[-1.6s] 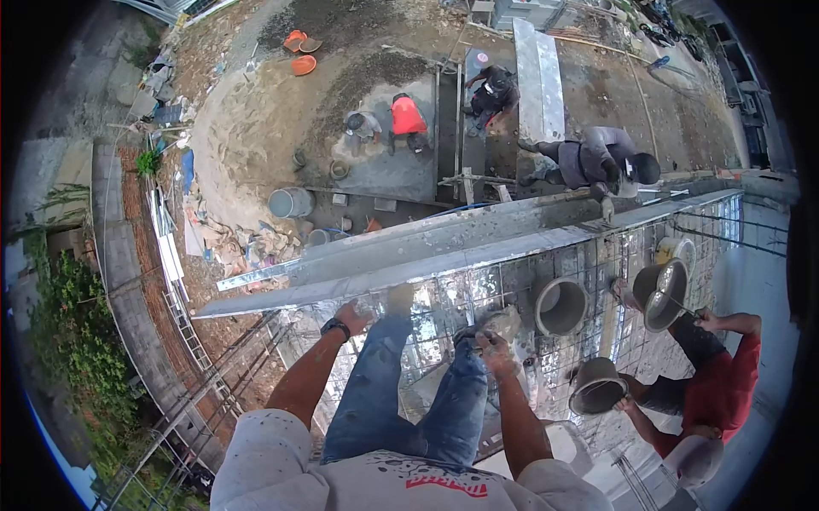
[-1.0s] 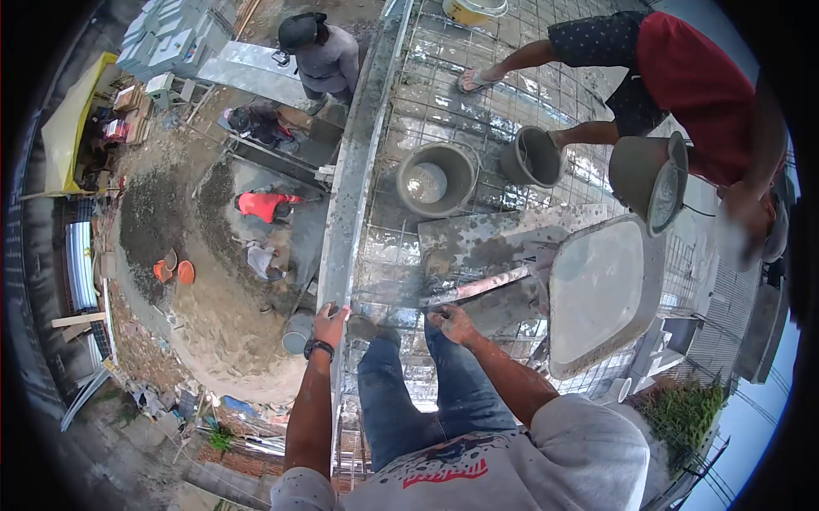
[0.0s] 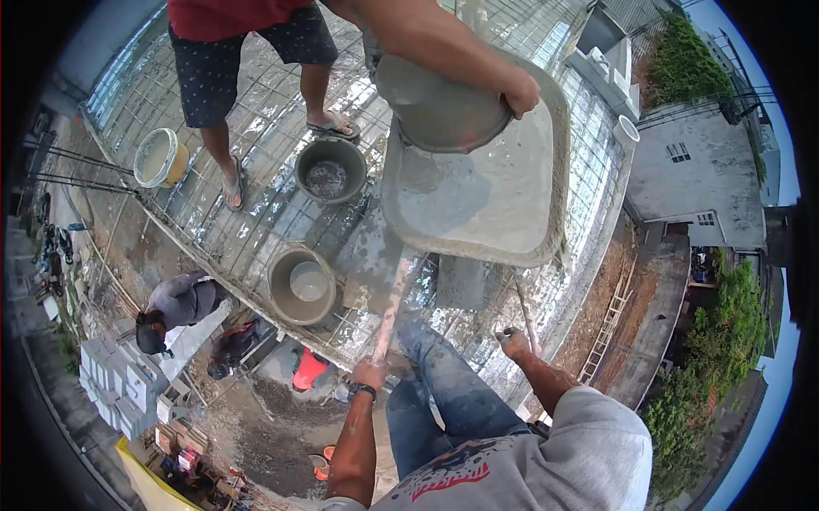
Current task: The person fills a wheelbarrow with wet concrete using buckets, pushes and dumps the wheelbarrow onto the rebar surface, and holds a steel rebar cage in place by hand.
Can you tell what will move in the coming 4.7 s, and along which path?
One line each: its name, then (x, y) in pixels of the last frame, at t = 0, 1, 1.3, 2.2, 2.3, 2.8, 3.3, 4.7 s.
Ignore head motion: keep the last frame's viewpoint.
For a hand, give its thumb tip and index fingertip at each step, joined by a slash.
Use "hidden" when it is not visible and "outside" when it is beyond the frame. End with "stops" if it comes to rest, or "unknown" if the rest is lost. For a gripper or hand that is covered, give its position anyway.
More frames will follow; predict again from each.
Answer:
concrete-coated wheelbarrow with pink handles: (473, 185) (514, 140) (511, 118) (522, 7) (524, 1) outside outside outside
left hand: (388, 363)/(375, 363) (386, 369)/(364, 374) (364, 352)/(346, 360) (357, 136)/(343, 140) (372, 117)/(361, 121) (436, 10)/(424, 15) outside unknown
right hand: (499, 336)/(506, 332) (528, 368)/(530, 380) (524, 358)/(529, 371) (544, 173)/(551, 192) (551, 153)/(559, 170) (553, 72)/(563, 81) outside/(549, 4) unknown

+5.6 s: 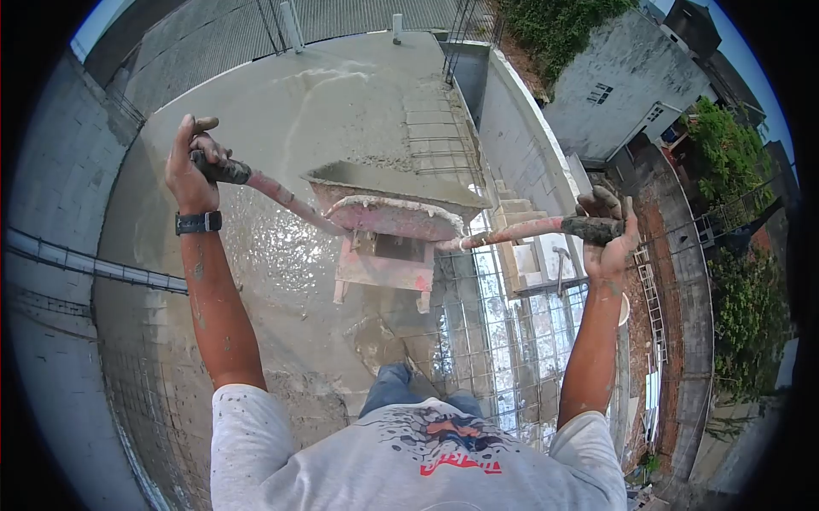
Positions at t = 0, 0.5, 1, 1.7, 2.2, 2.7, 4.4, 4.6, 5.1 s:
concrete-coated wheelbarrow with pink handles: (390, 217) (445, 336) (486, 445) outside outside outside outside stops
left hand: (186, 120)/(214, 121) (343, 461)/(338, 447) outside outside outside outside outside outside outside
right hand: (633, 203)/(602, 188) (516, 436)/(517, 438) (527, 483)/(533, 483) outside outside outside outside outside outside

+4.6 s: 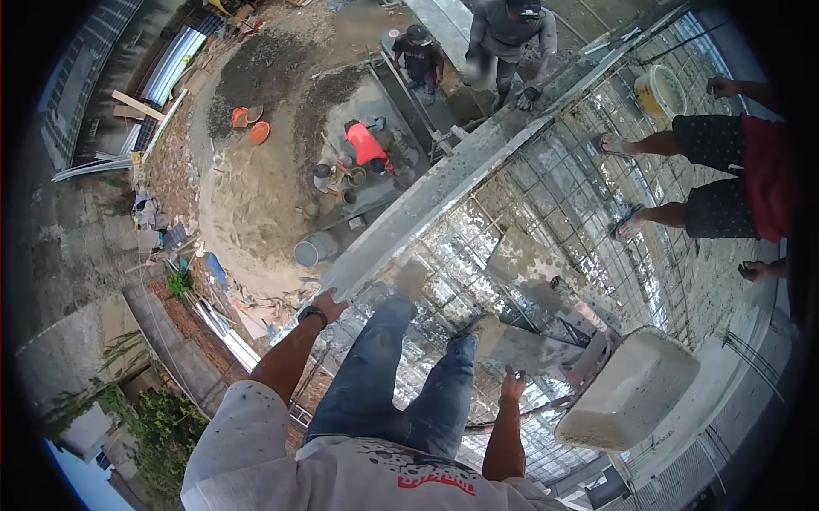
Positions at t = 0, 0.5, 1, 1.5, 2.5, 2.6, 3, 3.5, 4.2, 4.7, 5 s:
left hand: (349, 305)/(333, 289) (366, 321)/(357, 314) (429, 313)/(411, 306) (334, 386)/(318, 381) (255, 431)/(233, 430) (251, 430)/(236, 431) (251, 422)/(250, 427) (249, 422)/(253, 427) (236, 426)/(251, 434) (242, 424)/(251, 430) (240, 433)/(236, 437)
right hand: (509, 364)/(521, 368) (528, 287)/(552, 273) (554, 303)/(567, 287) (550, 296)/(561, 282) (379, 315)/(392, 293) (401, 306)/(412, 286) (361, 325)/(375, 306) (380, 336)/(398, 325) (323, 345)/(341, 327) (340, 353)/(354, 344) (292, 363)/(299, 351)

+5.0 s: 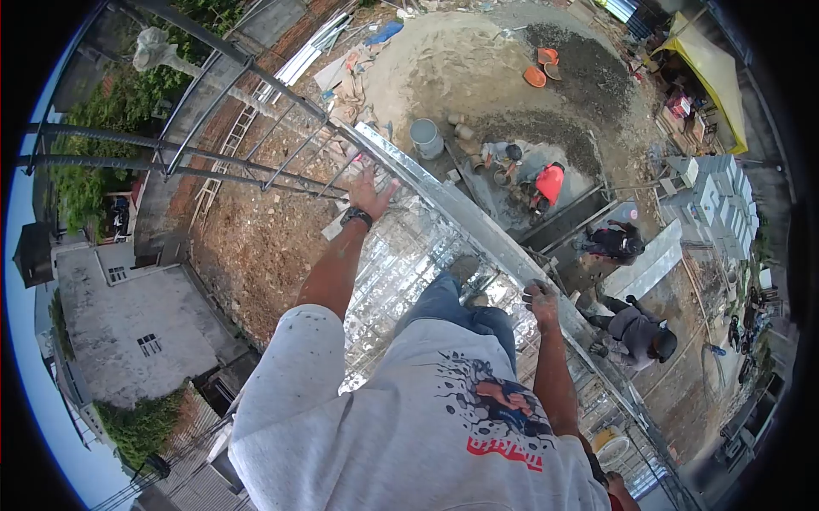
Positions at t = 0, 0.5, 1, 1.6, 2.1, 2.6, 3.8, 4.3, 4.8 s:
left hand: (391, 182)/(368, 166) (311, 175)/(278, 165) (305, 169)/(275, 165) (316, 186)/(304, 184) (310, 188)/(298, 178) (308, 196)/(289, 182) (298, 204)/(285, 188) (305, 199)/(286, 184) (306, 200)/(290, 188)
right hand: (531, 284)/(530, 281) (533, 291)/(529, 288) (535, 272)/(529, 276) (301, 134)/(321, 120) (319, 116)/(327, 118) (333, 120)/(347, 109) (273, 83)/(286, 81) (295, 91)/(302, 78) (272, 82)/(293, 97)

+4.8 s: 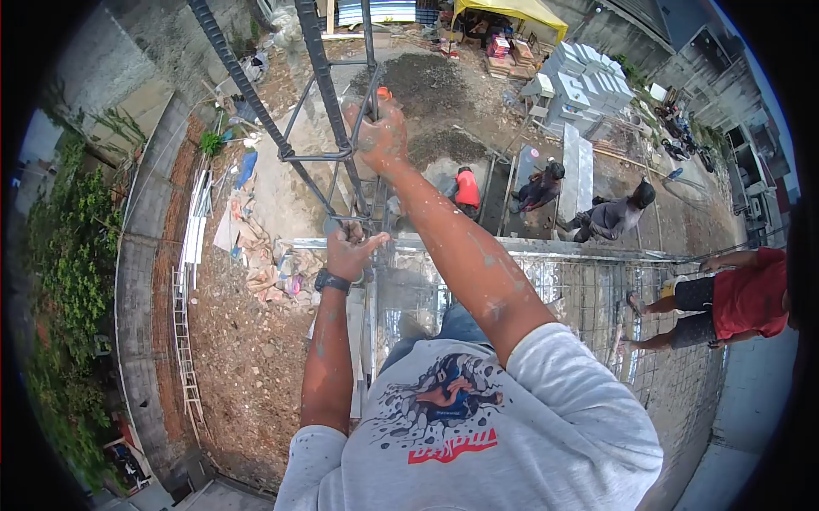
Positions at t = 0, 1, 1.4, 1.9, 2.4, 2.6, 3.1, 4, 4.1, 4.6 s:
right hand: (352, 107)/(363, 123) (352, 113)/(363, 113) (367, 112)/(364, 99) (374, 113)/(369, 99) (364, 119)/(357, 102) (374, 97)/(371, 102) (348, 123)/(355, 116) (349, 112)/(358, 115) stops

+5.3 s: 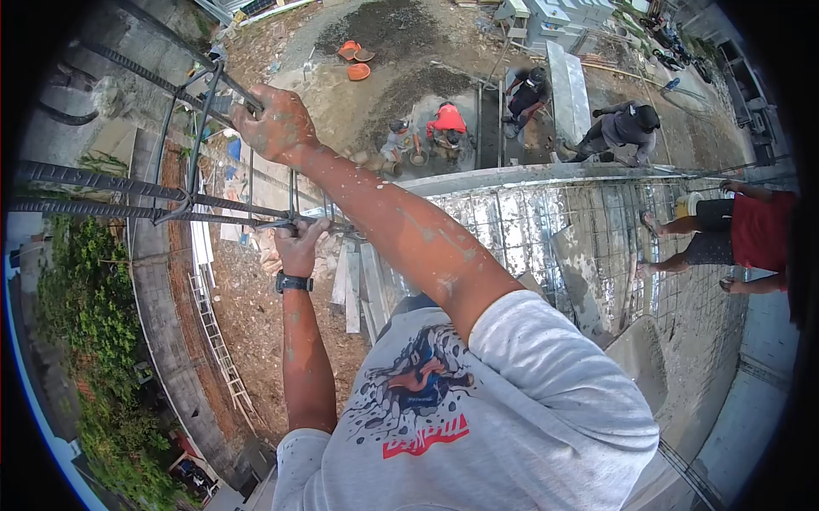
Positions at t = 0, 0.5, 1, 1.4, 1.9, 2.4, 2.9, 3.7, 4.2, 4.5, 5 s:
left hand: (325, 222)/(305, 229) (325, 220)/(308, 226) (325, 218)/(308, 224) (318, 214)/(302, 212) (312, 205)/(298, 209) (305, 210)/(284, 214) (310, 207)/(292, 211) (320, 221)/(305, 223) stops

